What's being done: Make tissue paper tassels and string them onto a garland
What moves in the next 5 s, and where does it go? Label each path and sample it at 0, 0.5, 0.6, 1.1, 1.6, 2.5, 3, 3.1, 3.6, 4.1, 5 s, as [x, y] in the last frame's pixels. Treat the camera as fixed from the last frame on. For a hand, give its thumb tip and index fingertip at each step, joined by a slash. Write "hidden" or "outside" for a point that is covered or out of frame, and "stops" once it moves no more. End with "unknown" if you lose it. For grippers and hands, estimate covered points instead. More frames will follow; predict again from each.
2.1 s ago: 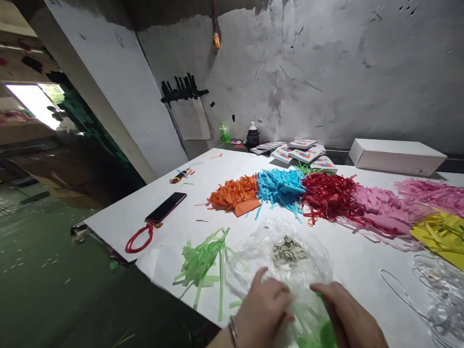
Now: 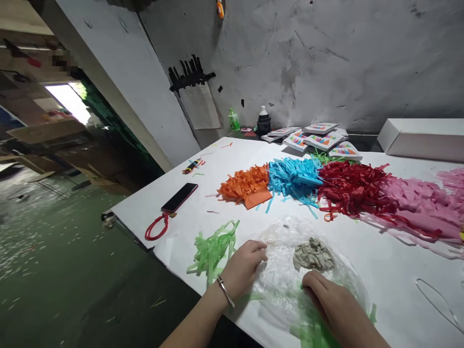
light green tissue tassel: [313, 327] [313, 327] [313, 327] [313, 327] [313, 327] [313, 327] [313, 327] [313, 327] [321, 307] [322, 319] [319, 324]
clear plastic bag with small items: [301, 266] [304, 272] [304, 273] [298, 272] [286, 263] [302, 266] [307, 259] [308, 259] [315, 256] stops
left hand: [257, 260]/[269, 262] [266, 281]/[269, 285] [262, 271]/[261, 274] [260, 252]/[264, 257] [268, 213]/[269, 200] [291, 221]/[289, 215] [289, 232]/[294, 231] [291, 235]/[295, 235] [294, 243]/[298, 245] [307, 255]/[299, 258] [304, 269]/[299, 274]
right hand: [310, 290]/[304, 297] [290, 287]/[279, 292] [295, 281]/[284, 285] [300, 275]/[294, 279] [289, 263]/[281, 265] [315, 247]/[304, 244] [317, 242]/[310, 239] [315, 247]/[307, 244] [320, 271]/[314, 277] [314, 265]/[308, 269] [309, 277]/[305, 288]

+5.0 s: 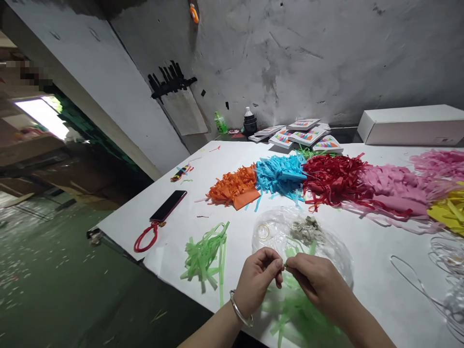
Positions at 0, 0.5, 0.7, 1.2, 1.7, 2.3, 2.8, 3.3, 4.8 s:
light green tissue tassel: [297, 309] [296, 310] [295, 312] [293, 314] [293, 315] [293, 316] [292, 316] [292, 313] [264, 266]
left hand: [285, 260]/[282, 266] [283, 259]/[280, 265] [280, 258]/[277, 263] [279, 258]/[278, 261] [274, 263]/[279, 272] [279, 265]/[281, 271] [281, 263]/[280, 267] [283, 261]/[282, 263] [229, 236]/[231, 236]
right hand: [291, 268]/[288, 278] [286, 264]/[284, 267] [289, 263]/[287, 272] [287, 265]/[288, 278] [285, 269]/[288, 280] [285, 270]/[289, 283] [289, 265]/[288, 277] [285, 264]/[286, 277] [279, 265]/[275, 254]

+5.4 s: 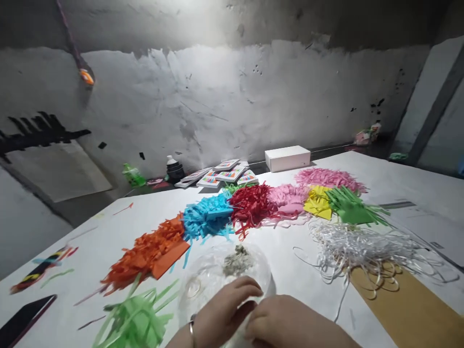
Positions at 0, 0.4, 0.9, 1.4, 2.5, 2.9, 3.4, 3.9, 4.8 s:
stack of yellow fringed tissue sheets: [318, 201] [316, 199] [319, 202] [313, 218] outside outside outside outside outside
left hand: [254, 298]/[265, 299] [317, 212]/[316, 208] [320, 187]/[322, 186] [304, 185]/[304, 189] [197, 333]/[202, 319] [217, 339]/[224, 312] [260, 333]/[262, 323] [269, 339]/[267, 322] outside/[285, 323]
right hand: [255, 341]/[254, 340] [315, 217]/[316, 212] [320, 188]/[320, 183] [341, 172]/[318, 184] [234, 268]/[237, 261] outside [275, 344]/[272, 335] outside [288, 322]/[280, 324]

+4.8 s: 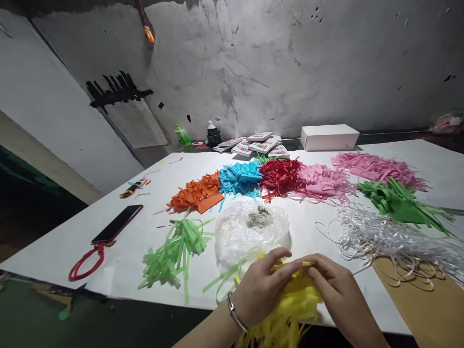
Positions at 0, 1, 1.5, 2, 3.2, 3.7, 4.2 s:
stack of yellow fringed tissue sheets: [289, 302] [305, 163] [359, 180] [357, 185] stops
single yellow fringed tissue sheet: hidden hidden [325, 220] [337, 269] [374, 257] [306, 271] [310, 271]
left hand: [284, 277]/[301, 264] [317, 122]/[312, 126] [362, 183]/[361, 180] [325, 249]/[336, 249] [334, 294]/[337, 296] [293, 303]/[305, 279] [301, 292]/[307, 288]

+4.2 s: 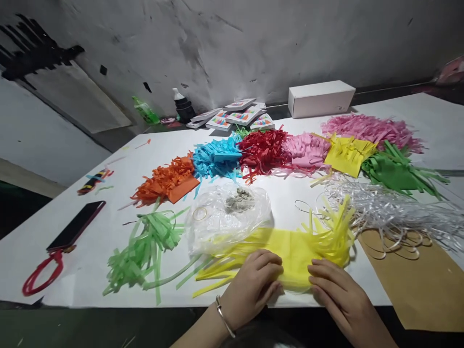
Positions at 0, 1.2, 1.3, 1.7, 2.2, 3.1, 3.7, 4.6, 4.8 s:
left hand: [280, 282]/[287, 277] [275, 232]/[272, 242] [275, 231]/[272, 241] [282, 251]/[285, 252] [278, 254]/[280, 261] [276, 254]/[279, 261] [253, 260]/[263, 258] [274, 250]/[271, 257] [277, 255]/[275, 251]
right hand: [318, 290]/[310, 282] [303, 256]/[294, 247] [302, 260]/[290, 251] [298, 258]/[292, 255] unknown

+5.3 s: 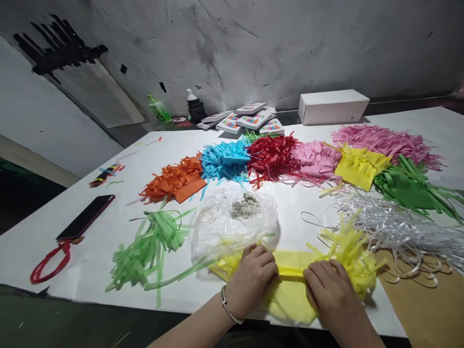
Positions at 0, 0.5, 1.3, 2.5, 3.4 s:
left hand: [280, 270]/[277, 278] [276, 263]/[275, 269] [281, 271]/[281, 274] stops
right hand: [309, 276]/[302, 280] [315, 274]/[304, 271] [291, 271]/[287, 279] stops

